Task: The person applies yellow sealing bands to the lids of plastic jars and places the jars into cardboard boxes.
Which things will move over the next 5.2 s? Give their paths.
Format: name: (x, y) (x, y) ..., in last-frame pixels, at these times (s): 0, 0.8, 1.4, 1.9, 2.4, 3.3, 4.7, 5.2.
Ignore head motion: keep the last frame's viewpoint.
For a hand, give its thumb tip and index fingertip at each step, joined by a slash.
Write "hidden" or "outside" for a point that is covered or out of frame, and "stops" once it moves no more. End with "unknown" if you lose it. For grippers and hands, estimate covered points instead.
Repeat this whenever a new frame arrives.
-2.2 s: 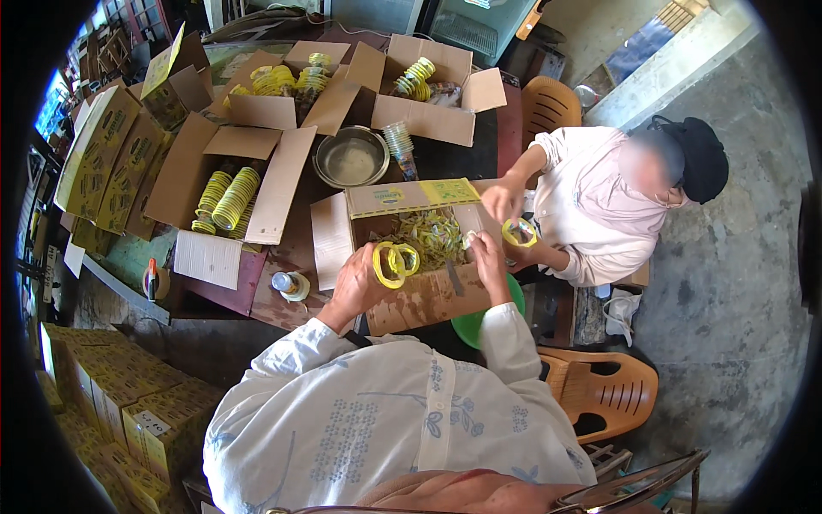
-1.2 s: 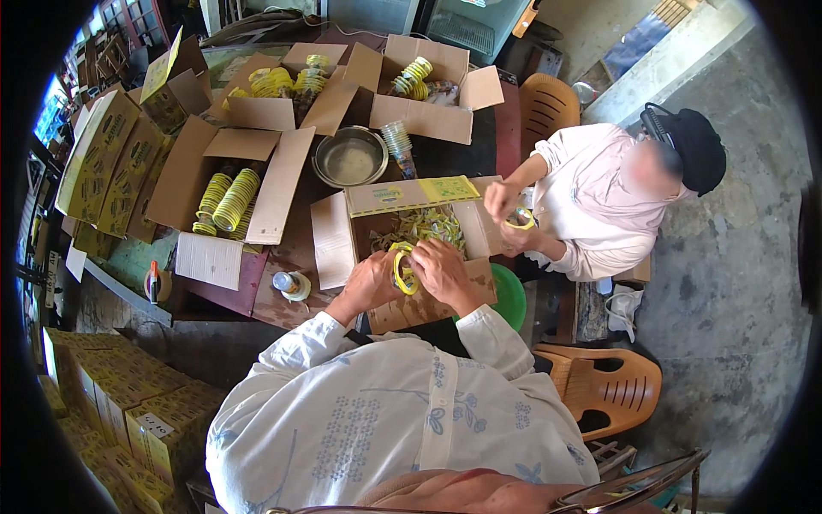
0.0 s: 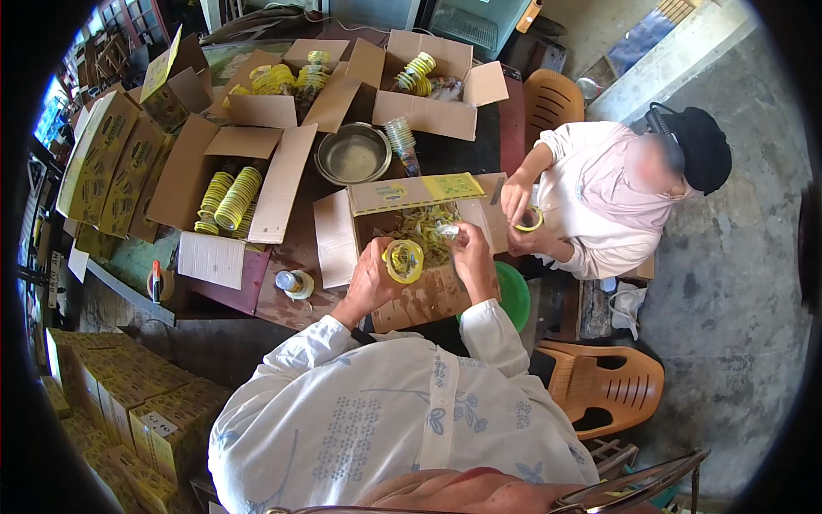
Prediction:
clear plastic cup with yellow rim: (403, 262) (408, 270) (405, 262) (411, 258) (394, 275) (410, 266) (409, 283) (413, 284)
left hand: (406, 276)/(391, 242) (409, 279)/(402, 254) (404, 268)/(397, 246) (408, 266)/(404, 247) (399, 279)/(391, 259) (419, 279)/(412, 250) (412, 296)/(410, 261) (415, 289)/(409, 264)
right hand: (446, 239)/(456, 226) (414, 250)/(420, 250) (417, 232)/(419, 239) (428, 228)/(423, 235) (503, 215)/(497, 218) (426, 256)/(434, 242) (418, 271)/(423, 265) (429, 254)/(432, 254)

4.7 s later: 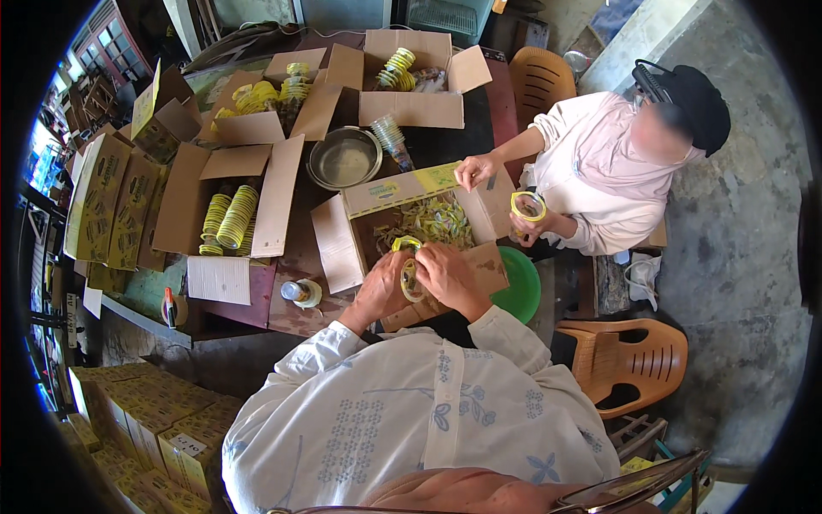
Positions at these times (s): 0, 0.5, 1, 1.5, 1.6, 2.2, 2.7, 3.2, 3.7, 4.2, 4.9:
clear plastic cup with yellow rim: (411, 279) (415, 279) (408, 263) (397, 256) stops
small metal blade: hidden hidden hidden (459, 260) (459, 260) (455, 260) (433, 259) (426, 259) (435, 248) (426, 257) (433, 251)
left hand: (416, 292)/(410, 256) (419, 284)/(409, 260) (410, 278)/(396, 243) (404, 269)/(385, 234) (407, 272)/(395, 240) (404, 272)/(406, 259) stops
right hand: (418, 266)/(422, 259) (429, 248)/(432, 248) (447, 231)/(449, 219) (462, 270)/(470, 260) (460, 271)/(469, 261) (456, 269)/(463, 266) (438, 272)/(436, 258) (430, 273)/(427, 257) (439, 253)/(438, 244) (433, 270)/(429, 258) (439, 262)/(439, 253)

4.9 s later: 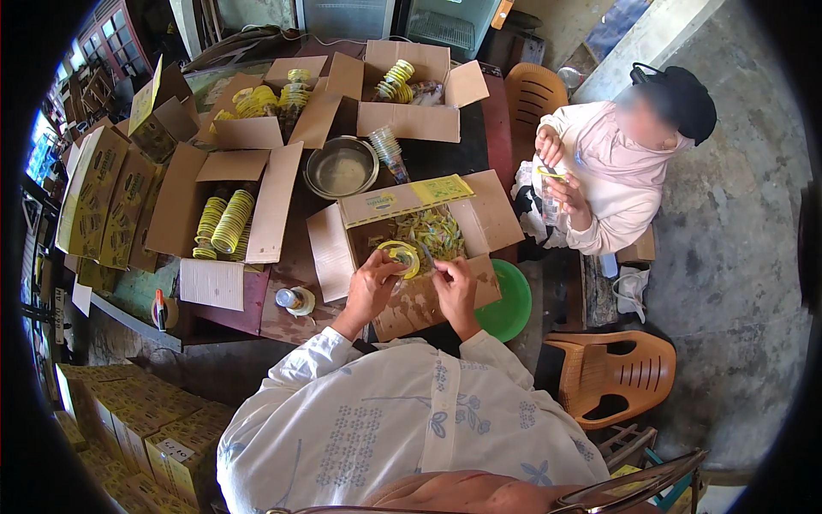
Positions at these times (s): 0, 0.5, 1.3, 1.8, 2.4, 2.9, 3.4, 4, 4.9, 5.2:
left hand: (399, 277)/(404, 267) (404, 278)/(409, 270) (404, 272)/(403, 266) (410, 277)/(407, 277) (409, 279)/(409, 274) (408, 278)/(410, 271) (410, 281)/(417, 269) (411, 277)/(406, 272) (414, 280)/(410, 277) (419, 282)/(414, 279)

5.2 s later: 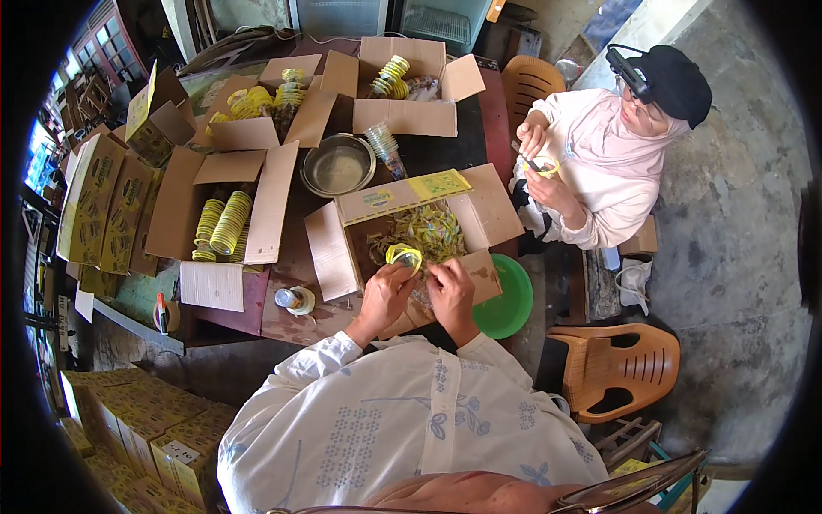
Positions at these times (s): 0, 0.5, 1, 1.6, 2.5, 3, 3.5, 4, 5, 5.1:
left hand: (417, 278)/(412, 275) (413, 274)/(406, 276) (411, 277)/(408, 273) (410, 275)/(410, 268) (417, 276)/(412, 266) (415, 276)/(410, 268) (419, 287)/(418, 278) (418, 286)/(402, 246) (402, 290)/(396, 250) (401, 289)/(396, 251)
right hand: (430, 277)/(429, 264) (427, 286)/(426, 274) (423, 272)/(423, 263) (430, 276)/(430, 265) (429, 282)/(429, 271) (431, 279)/(429, 271) (434, 272)/(434, 262) (441, 277)/(446, 272) (446, 249)/(452, 235) (445, 258)/(451, 246)

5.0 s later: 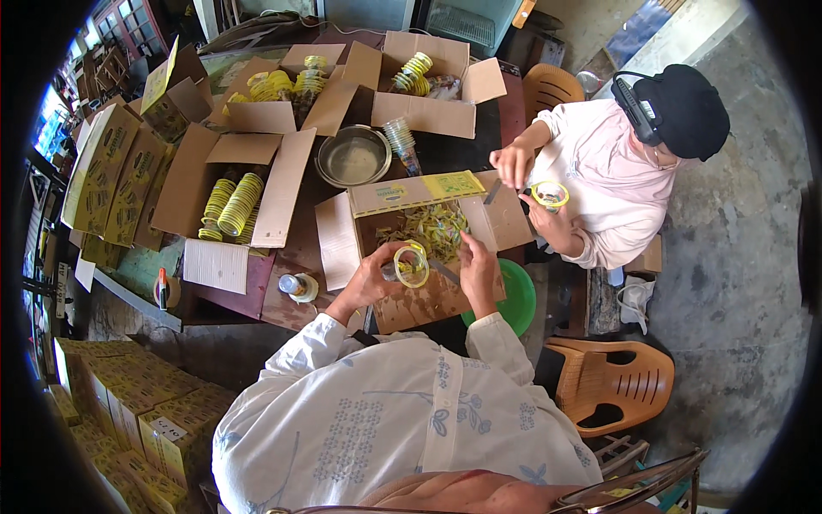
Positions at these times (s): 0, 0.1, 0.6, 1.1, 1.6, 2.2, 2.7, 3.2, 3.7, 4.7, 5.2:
clear plastic cup with yellow rim: (410, 266) (409, 265) (409, 261) (420, 316) (448, 339) (466, 352) (460, 351) (477, 335) (465, 303) (422, 277) (416, 263)
small metal blade: (443, 270) (441, 269) (439, 272) (430, 257) (465, 292) (482, 358) (481, 357) (493, 351) (492, 316) (443, 293) (451, 269)
left hand: (407, 286)/(405, 246) (406, 285)/(404, 248) (402, 272)/(407, 250) (416, 281)/(421, 260) (403, 313)/(409, 294) (443, 331)/(452, 321) (445, 360)/(445, 353) (474, 348)/(475, 339) (466, 317)/(459, 301) (431, 294)/(427, 281) (420, 281)/(420, 268)
right hand: (454, 249)/(461, 237) (452, 259)/(459, 248) (444, 279)/(454, 275) (427, 272)/(428, 270) (459, 306)/(461, 305) (475, 364)/(481, 361) (475, 365)/(482, 364) (487, 360)/(488, 357) (487, 326)/(488, 321) (449, 306)/(451, 300) (456, 287)/(459, 280)

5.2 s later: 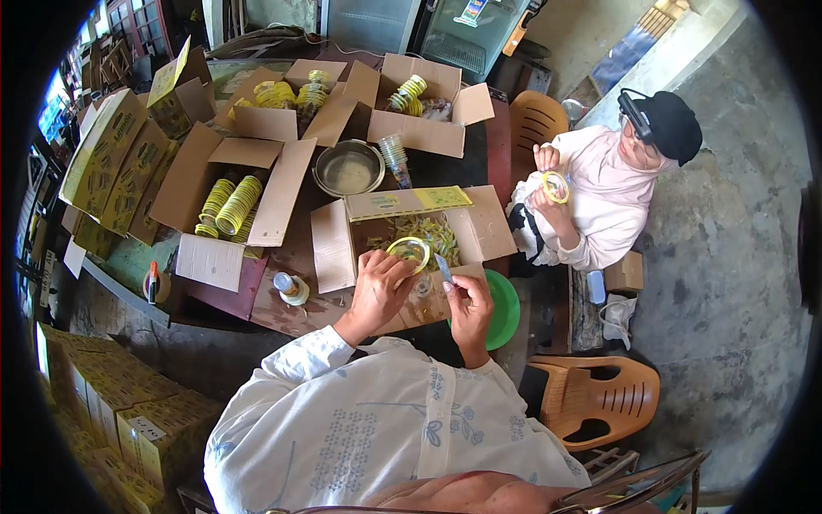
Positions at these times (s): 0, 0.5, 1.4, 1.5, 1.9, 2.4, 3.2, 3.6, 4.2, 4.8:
clear plastic cup with yellow rim: (411, 260) (415, 265) (411, 248) (405, 245) (418, 254) (424, 253) (415, 260) (412, 266) (409, 265) (324, 267)
small metal blade: (443, 267) (435, 278) (437, 249) (440, 245) (439, 256) (444, 266) (430, 262) (429, 258) (441, 249) (432, 262)
left hand: (414, 279)/(414, 266) (420, 280)/(427, 264) (412, 267)/(422, 251) (406, 263)/(415, 247) (412, 277)/(425, 258) (421, 274)/(411, 230) (412, 279)/(409, 249) (416, 284)/(406, 255) (408, 286)/(404, 257) (335, 281)/(324, 253)
right hand: (448, 285)/(450, 278) (438, 284)/(440, 276) (440, 258)/(442, 251) (442, 263)/(445, 255) (436, 264)/(437, 256) (437, 270)/(441, 264) (448, 271)/(442, 259) (444, 266)/(438, 256) (444, 262)/(446, 258) (440, 273)/(442, 268)

